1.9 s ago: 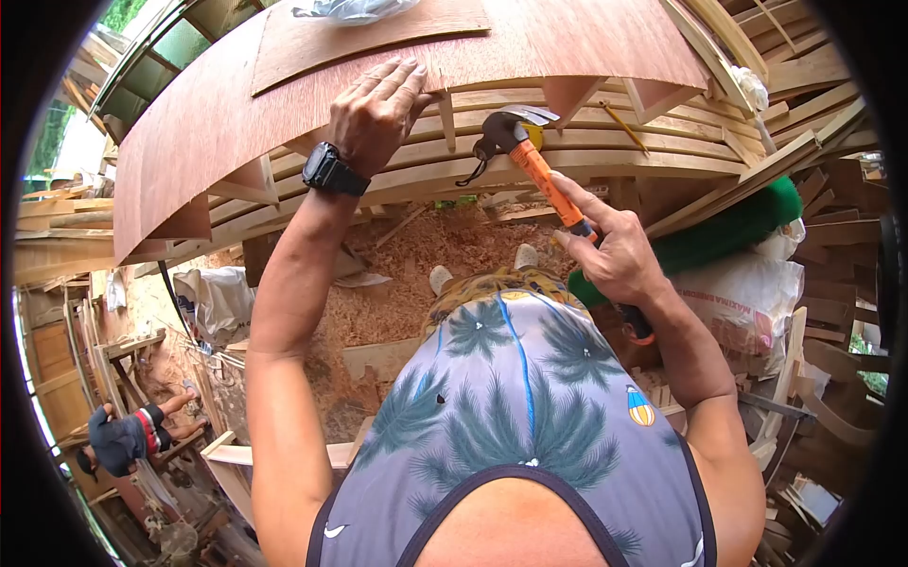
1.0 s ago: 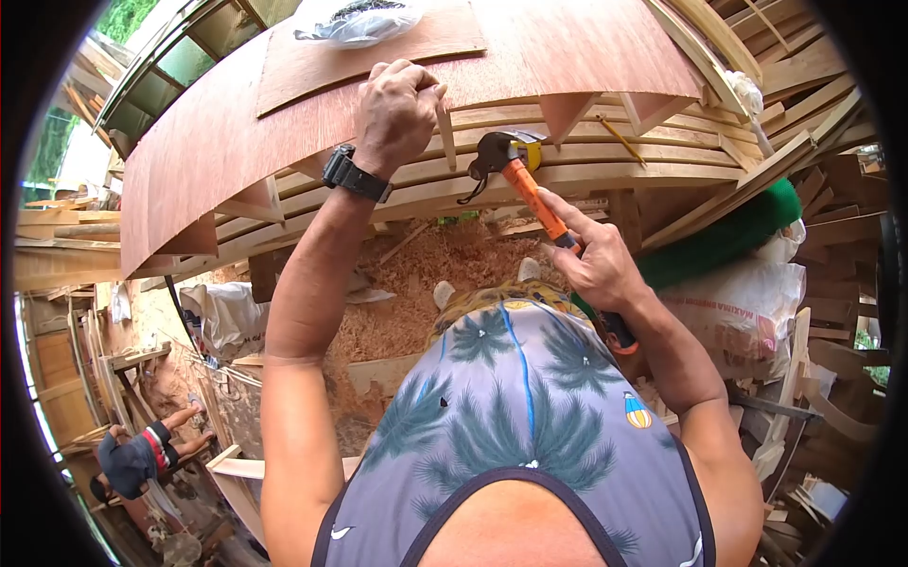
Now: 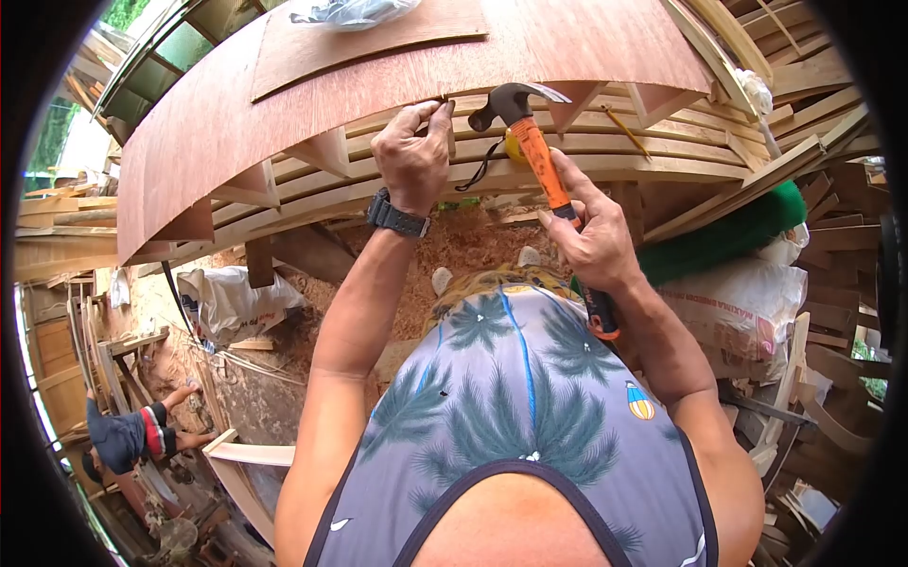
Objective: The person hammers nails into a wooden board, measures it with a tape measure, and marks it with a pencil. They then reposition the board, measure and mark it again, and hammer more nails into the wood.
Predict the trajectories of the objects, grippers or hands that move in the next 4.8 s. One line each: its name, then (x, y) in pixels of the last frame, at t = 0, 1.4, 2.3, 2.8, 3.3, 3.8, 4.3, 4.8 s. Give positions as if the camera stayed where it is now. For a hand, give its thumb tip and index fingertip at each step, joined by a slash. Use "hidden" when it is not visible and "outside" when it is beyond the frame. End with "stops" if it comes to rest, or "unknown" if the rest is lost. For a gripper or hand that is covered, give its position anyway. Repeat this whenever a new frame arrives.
claw hammer with orange and black handle: (555, 196) (504, 113) (506, 115) (571, 143) (608, 151) (571, 124) (555, 120) (553, 131)
small metal nail: (445, 99) (437, 97) (441, 94) (420, 65) (444, 75) stops
left hand: (444, 105)/(439, 101) (431, 103)/(432, 94) (434, 104)/(433, 93) (414, 72)/(415, 64) (434, 72)/(434, 64) (438, 78)/(437, 71) stops
right hand: (551, 217)/(551, 160) (476, 83)/(476, 91) (476, 83)/(470, 90) (530, 136)/(525, 142) (572, 162)/(542, 114) (564, 141)/(534, 63) (554, 137)/(519, 78) (551, 138)/(507, 77)

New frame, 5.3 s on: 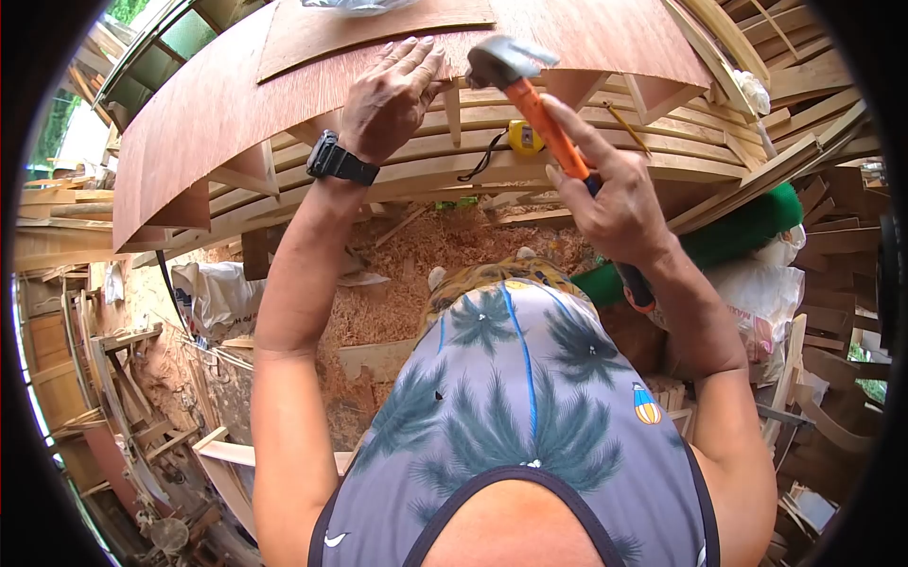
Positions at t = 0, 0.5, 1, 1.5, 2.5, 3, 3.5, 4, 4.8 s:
claw hammer with orange and black handle: (575, 164) (544, 199) (487, 189) (487, 199) (562, 94) (545, 112) (610, 125) (686, 188) (680, 176)
yellow tape measure: (524, 137) (524, 137) (524, 137) (524, 137) (524, 137) (524, 137) (524, 137) (524, 137) (473, 218)
left hand: (441, 80)/(440, 51) (437, 78)/(441, 50) (438, 79)/(440, 53) (443, 80)/(440, 54) (443, 82)/(431, 52) (442, 81)/(430, 51) (440, 93)/(434, 60) (541, 156)/(543, 115) (471, 200)/(485, 203)
right hand: (568, 170)/(552, 96) (551, 216)/(523, 158) (496, 211)/(461, 176) (496, 220)/(461, 181) (535, 104)/(534, 19) (516, 98)/(502, 34) (582, 122)/(596, 87) (687, 185)/(691, 175) (626, 141)/(622, 138)

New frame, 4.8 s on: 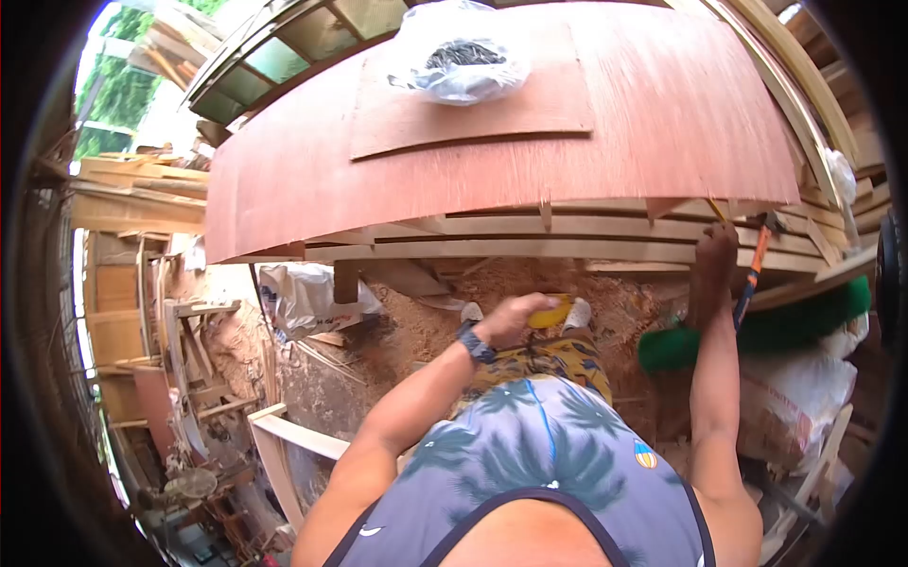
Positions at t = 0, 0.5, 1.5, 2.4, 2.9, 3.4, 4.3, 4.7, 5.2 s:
yellow tape measure: (549, 310) (438, 325) (432, 309) (259, 269) (256, 263) (256, 259) hidden hidden hidden
yellow pencil: (718, 213) (707, 199) (467, 302) (531, 263) (543, 250) (452, 293) (415, 206) stops
left hand: (548, 299)/(562, 297) (453, 325)/(457, 321) (433, 325)/(423, 291) (266, 264)/(264, 256) (271, 258)/(265, 253) stops
right hand: (709, 236)/(707, 232) (714, 208)/(713, 203) (453, 322)/(447, 308) (529, 226)/(529, 225) (544, 211)/(537, 198) (477, 256)/(438, 256) (392, 198)/(403, 208) stops

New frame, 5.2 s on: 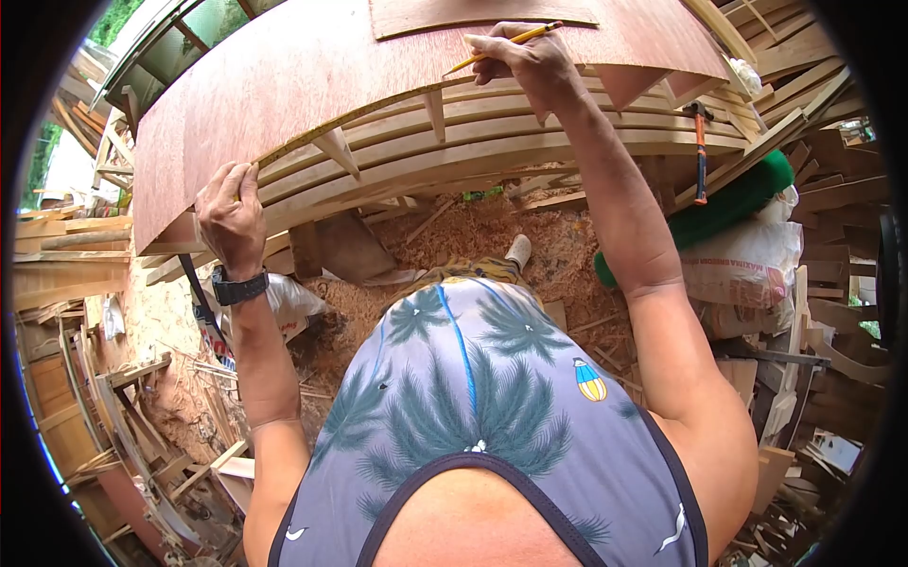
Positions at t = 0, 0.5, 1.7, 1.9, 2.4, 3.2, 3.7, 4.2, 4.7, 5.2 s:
claw hammer with orange and black handle: (701, 150) (701, 150) (701, 150) (701, 150) (701, 150) (708, 140) (727, 194) (664, 249) (613, 239) (611, 143)
yellow tape measure: hidden hidden (467, 213) (509, 171) (581, 105) stops
yellow pencil: (501, 48) (504, 49) (647, 138) (650, 126) stops
small metal nail: hidden hidden hidden hidden hidden hidden hidden hidden (414, 32) (428, 59)
left hand: (253, 167)/(246, 165) (252, 167)/(245, 165) (490, 212)/(477, 211) (597, 164)/(596, 153) (637, 111)/(640, 98) outside outside outside (399, 46)/(408, 29) (420, 62)/(429, 48)
right hand: (474, 38)/(477, 56) (473, 45)/(478, 60) (648, 151)/(646, 147) (653, 139)/(645, 139) (656, 113)/(656, 105) (698, 162)/(706, 158) (711, 198)/(715, 198) (641, 267)/(650, 258) (580, 249)/(584, 251) (581, 186)/(577, 140)

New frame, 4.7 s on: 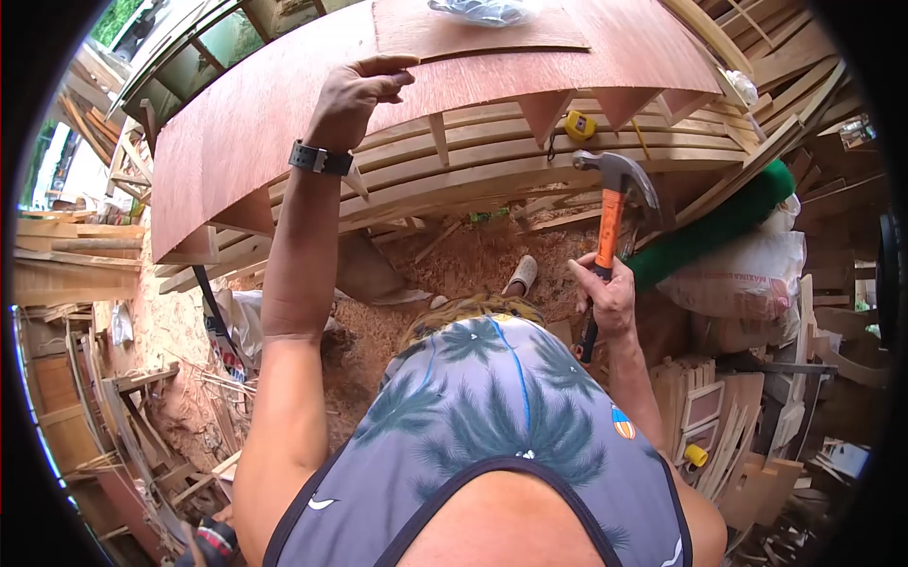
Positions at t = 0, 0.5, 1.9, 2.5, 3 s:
claw hammer with orange and black handle: (606, 255) (595, 163) (537, 145) (522, 136) (518, 143)
small metal nail: (417, 64) (430, 88) (440, 97) stops
left hand: (403, 77)/(411, 61) (423, 91)/(431, 78) (430, 96)/(420, 55) stops
right hand: (575, 265)/(578, 267) (567, 205)/(563, 163) (526, 179)/(528, 135) (520, 166)/(503, 97) (522, 165)/(508, 95)

